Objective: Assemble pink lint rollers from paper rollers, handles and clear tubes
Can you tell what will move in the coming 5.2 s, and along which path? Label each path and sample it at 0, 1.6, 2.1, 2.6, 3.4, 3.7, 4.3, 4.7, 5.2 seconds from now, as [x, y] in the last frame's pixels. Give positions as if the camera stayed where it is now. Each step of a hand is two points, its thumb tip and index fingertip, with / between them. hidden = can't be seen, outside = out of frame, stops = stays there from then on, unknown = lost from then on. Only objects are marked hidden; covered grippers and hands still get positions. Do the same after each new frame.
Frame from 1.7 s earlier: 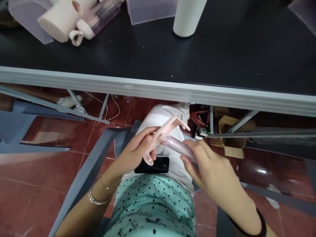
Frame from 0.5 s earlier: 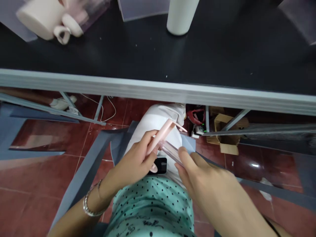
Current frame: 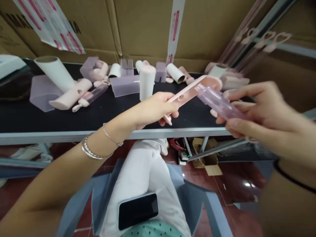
pink lint roller frame: [189, 94] [186, 90] [186, 87] [185, 84] [181, 83] [181, 85] [182, 88] [183, 85] [180, 83]
clear purple tube handle: hidden [196, 102] [192, 98] [188, 95] [196, 96] [194, 96] [192, 101] [192, 102] [205, 106]
left hand: [185, 107]/[183, 108] [178, 112]/[178, 108] [178, 111]/[178, 107] [177, 108]/[177, 105] [177, 106]/[176, 101] [177, 107]/[176, 103] [174, 110]/[173, 107] [175, 108]/[175, 104] [180, 101]/[177, 101]

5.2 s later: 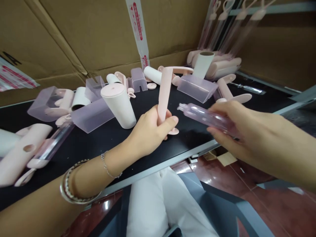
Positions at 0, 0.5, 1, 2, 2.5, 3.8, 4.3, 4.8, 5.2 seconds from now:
pink lint roller frame: [165, 95] [195, 104] [194, 102] [179, 96] [183, 115] [181, 129] [171, 120] [163, 113] [165, 109]
clear purple tube handle: [210, 118] [225, 124] [221, 126] [217, 126] [213, 136] hidden hidden hidden hidden
left hand: [174, 119]/[169, 118] [182, 127]/[175, 118] [180, 125]/[172, 117] [176, 124]/[172, 121] [175, 123]/[173, 113] [173, 115]/[172, 111] unknown
right hand: [215, 130]/[213, 120] [222, 133]/[218, 121] [216, 133]/[215, 122] [214, 130]/[218, 119] [204, 129]/[204, 126] unknown

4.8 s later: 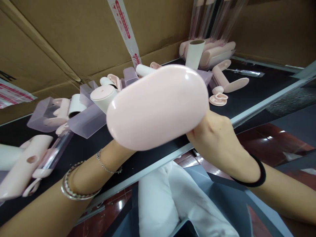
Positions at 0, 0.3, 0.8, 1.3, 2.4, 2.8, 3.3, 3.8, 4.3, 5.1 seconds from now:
pink lint roller frame: [156, 109] [157, 104] [154, 94] [162, 98] [168, 104] [172, 104] [169, 102] [166, 102] [153, 93] [168, 101]
clear purple tube handle: hidden hidden [194, 113] [188, 116] [186, 118] [204, 112] [194, 108] [184, 104] [191, 109] [191, 116]
left hand: [169, 113]/[169, 99] [169, 107]/[160, 96] [153, 91]/[166, 104] [157, 95]/[180, 106] [163, 99]/[180, 107] [167, 99]/[171, 128] [165, 97]/[171, 122] [163, 96]/[174, 111] [148, 87]/[162, 101] [162, 99]/[181, 108]
right hand: [195, 119]/[184, 118] [189, 118]/[184, 118] [196, 122]/[192, 109] [192, 123]/[186, 116] [206, 127]/[184, 120] [207, 122]/[196, 110] unknown

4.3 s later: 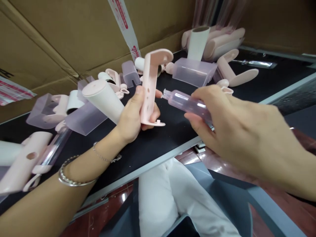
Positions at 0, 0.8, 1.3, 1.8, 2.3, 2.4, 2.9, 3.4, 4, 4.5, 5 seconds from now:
pink lint roller frame: [150, 88] [165, 96] [162, 98] [161, 94] [156, 93] [157, 93] [159, 94] [162, 96] [162, 95] [153, 92] [157, 92]
clear purple tube handle: [190, 105] [191, 113] [186, 112] [182, 106] [175, 100] [177, 100] [181, 105] [186, 100] [182, 97] [169, 95] [185, 100]
left hand: [144, 82]/[160, 97] [157, 95]/[180, 104] [159, 94]/[171, 122] [155, 90]/[166, 114] [154, 88]/[161, 112] [155, 85]/[159, 109] [150, 86]/[157, 128] [159, 89]/[161, 123] [160, 92]/[168, 112] [154, 84]/[158, 106] [150, 82]/[157, 114]
right hand: [196, 114]/[194, 109] [191, 120]/[185, 108] [191, 124]/[188, 108] [189, 123]/[195, 117] [179, 108]/[184, 108] [183, 108]/[186, 107] [190, 112]/[191, 112] [193, 111]/[196, 101] [187, 98]/[187, 90] [176, 106]/[176, 101] [182, 108]/[185, 100]

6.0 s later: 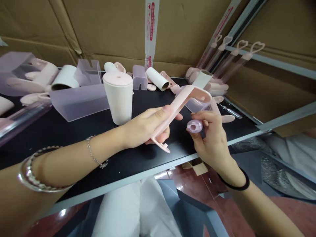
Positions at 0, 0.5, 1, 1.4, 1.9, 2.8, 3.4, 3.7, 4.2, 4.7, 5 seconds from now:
pink lint roller frame: [174, 111] [176, 111] [179, 96] [179, 98] [181, 99] [175, 102] [174, 103] [175, 103] [177, 104] [175, 105] [174, 106]
clear purple tube handle: [196, 126] [198, 126] [204, 122] [195, 124] [196, 124] [188, 121] [183, 119] [185, 119] [185, 118] [185, 119] [182, 121]
left hand: [176, 104]/[182, 121] [175, 107]/[183, 123] [179, 127]/[171, 119] [178, 127]/[168, 122] [172, 125]/[168, 117] [177, 117]/[171, 100] [167, 98]/[169, 103] [170, 100]/[171, 103] [173, 102]/[173, 103] [181, 121]/[174, 105] [182, 124]/[171, 114]
right hand: [191, 129]/[194, 120] [191, 128]/[194, 119] [197, 131]/[200, 114] [192, 132]/[191, 111] [196, 131]/[193, 116] [187, 127]/[187, 112] [188, 128]/[184, 115] [191, 129]/[188, 116] [196, 131]/[195, 126] [197, 139]/[201, 139] [196, 143]/[197, 140]

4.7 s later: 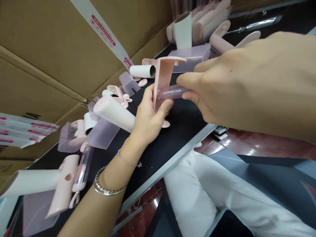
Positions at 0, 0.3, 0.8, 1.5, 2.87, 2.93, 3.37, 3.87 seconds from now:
clear purple tube handle: [179, 92] [177, 95] [180, 98] [174, 96] [177, 93] [177, 94] stops
left hand: [175, 97]/[164, 86] [178, 98]/[167, 95] [175, 103]/[169, 99] [168, 103]/[167, 99] [180, 99]/[163, 100] [181, 99]/[163, 99] [180, 101]/[163, 101] [179, 100]/[164, 100]
right hand: [203, 102]/[210, 98] [206, 106]/[204, 104] [201, 105]/[197, 110] [200, 95]/[185, 95] [199, 94]/[189, 95] [201, 93]/[191, 95] [204, 94]/[191, 97] [201, 94]/[188, 97]

